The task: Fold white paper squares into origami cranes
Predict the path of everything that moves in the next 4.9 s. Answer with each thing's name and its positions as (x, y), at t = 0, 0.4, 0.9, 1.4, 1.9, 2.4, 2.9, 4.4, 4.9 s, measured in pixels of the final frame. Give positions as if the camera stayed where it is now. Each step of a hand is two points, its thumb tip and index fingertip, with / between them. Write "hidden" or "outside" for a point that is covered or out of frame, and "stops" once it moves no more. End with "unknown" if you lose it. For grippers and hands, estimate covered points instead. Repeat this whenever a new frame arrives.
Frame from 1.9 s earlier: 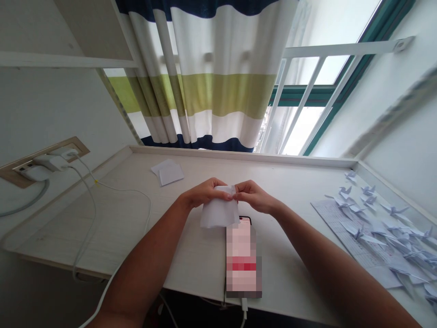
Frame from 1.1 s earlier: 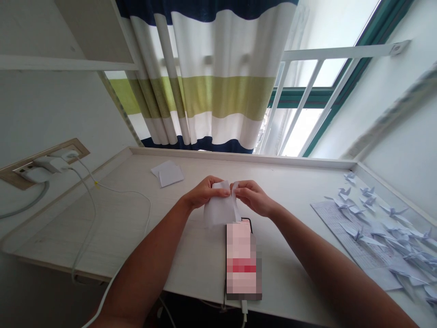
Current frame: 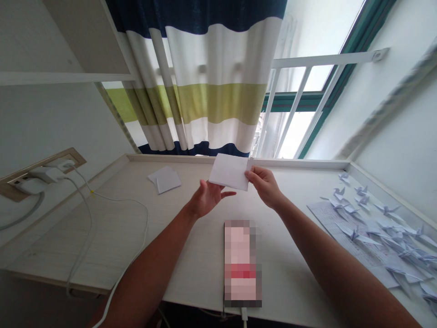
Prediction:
white paper square: (229, 171) (220, 178) (218, 179) (214, 178) (216, 177) (218, 171) (209, 168) (241, 224) (239, 196)
narrow white paper strip: (247, 174) (238, 181) (236, 182) (233, 179) (235, 179) (236, 178) (249, 168) (306, 246) (280, 218)
left hand: (209, 179)/(229, 172) (232, 182)/(225, 172) (232, 181)/(224, 173) (228, 178)/(220, 171) (230, 181)/(220, 171) (229, 180)/(230, 181) (221, 175)/(221, 177) (265, 249)/(263, 259) (245, 214)/(239, 217)
right hand: (246, 171)/(248, 182) (235, 179)/(238, 189) (233, 181)/(236, 190) (232, 181)/(236, 191) (232, 182)/(235, 191) (232, 183)/(231, 189) (243, 175)/(243, 183) (302, 268)/(298, 273) (281, 218)/(292, 233)

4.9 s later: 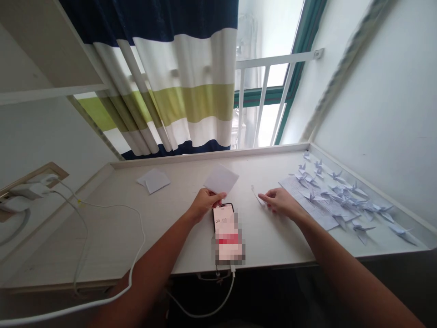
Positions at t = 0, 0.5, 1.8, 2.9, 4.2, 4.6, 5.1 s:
white paper square: (221, 180) (219, 174) (222, 177) (222, 175) (230, 179) (226, 181) (220, 178)
left hand: (227, 193)/(223, 198) (222, 183)/(217, 189) (213, 178)/(211, 172) (212, 180)/(212, 175) (219, 182)/(219, 184) (217, 178)/(217, 188) (210, 174)/(210, 185)
right hand: (257, 194)/(267, 203) (227, 169)/(229, 173) (233, 171)/(231, 167) (232, 174)/(232, 170) (233, 171)/(233, 175) (231, 171)/(233, 177) (228, 177)/(225, 180)

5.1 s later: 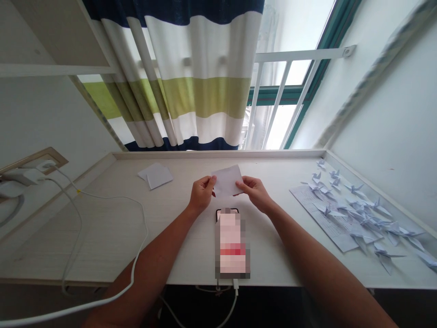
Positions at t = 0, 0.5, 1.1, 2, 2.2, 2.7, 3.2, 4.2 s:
white paper square: (227, 181) (230, 179) (232, 189) (229, 189) (228, 189) (228, 191) (227, 192) (227, 194)
left hand: (217, 176)/(216, 188) (220, 179)/(221, 185) (219, 184)/(224, 183) (226, 183)/(226, 182) stops
right hand: (237, 181)/(233, 184) (243, 176)/(239, 180) (246, 174)/(242, 180) (230, 193)/(233, 187) (229, 194)/(231, 190) (230, 195)/(230, 191) (229, 195)/(230, 193) (227, 190)/(229, 196)

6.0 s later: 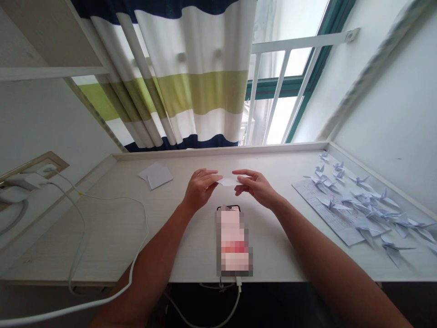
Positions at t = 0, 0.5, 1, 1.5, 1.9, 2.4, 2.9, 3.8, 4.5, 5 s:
left hand: (219, 182)/(224, 178) (231, 190)/(233, 186) (229, 183)/(231, 183) (223, 177)/(221, 176) (222, 176)/(220, 170) (219, 174)/(222, 172) (220, 177)/(222, 176) (222, 177)/(221, 176) stops
right hand: (239, 176)/(232, 172) (238, 173)/(238, 180) (237, 175)/(237, 180) (235, 176)/(234, 184) (235, 177)/(233, 174) (234, 177)/(232, 173) (233, 178)/(236, 184) (235, 177)/(236, 177) stops

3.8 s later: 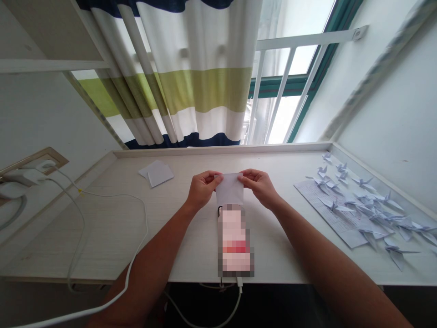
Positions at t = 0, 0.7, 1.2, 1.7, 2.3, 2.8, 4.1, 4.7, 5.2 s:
white paper square: (230, 189) (232, 189) (232, 189) (232, 189) (236, 193) (236, 197) (235, 196) (238, 195) (235, 197)
left hand: (224, 176)/(223, 175) (225, 179)/(225, 173) (225, 179)/(225, 175) (222, 180)/(226, 178) (228, 183)/(228, 181) (227, 184)/(228, 185) (229, 185)/(227, 185) (230, 187)/(229, 187) (229, 182)/(229, 184)
right hand: (238, 177)/(238, 176) (241, 175)/(240, 174) (240, 177)/(238, 175) (240, 176)/(247, 175) (232, 183)/(238, 178) (235, 181)/(235, 181) (235, 180)/(235, 178) (234, 180)/(234, 180) (235, 178)/(233, 182)

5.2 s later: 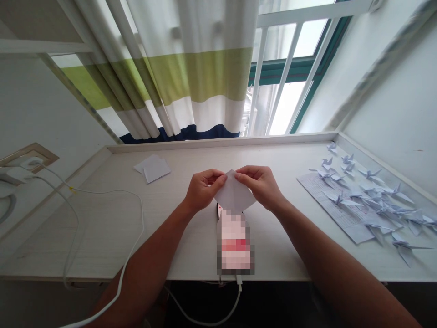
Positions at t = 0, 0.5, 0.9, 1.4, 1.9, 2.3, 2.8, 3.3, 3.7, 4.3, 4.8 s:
left hand: (227, 176)/(227, 179) (227, 176)/(228, 171) (228, 179)/(233, 171) (228, 179)/(234, 171) (231, 181)/(234, 172) (228, 177)/(227, 174) (227, 179)/(226, 176) (230, 181)/(229, 182) stops
right hand: (234, 173)/(232, 177) (234, 171)/(231, 177) (235, 171)/(231, 175) (234, 171)/(230, 172) (234, 171)/(233, 175) (240, 163)/(241, 169) (238, 168)/(238, 171) (229, 176)/(229, 180) (232, 174)/(230, 179) (232, 174)/(230, 180) (234, 171)/(229, 180)

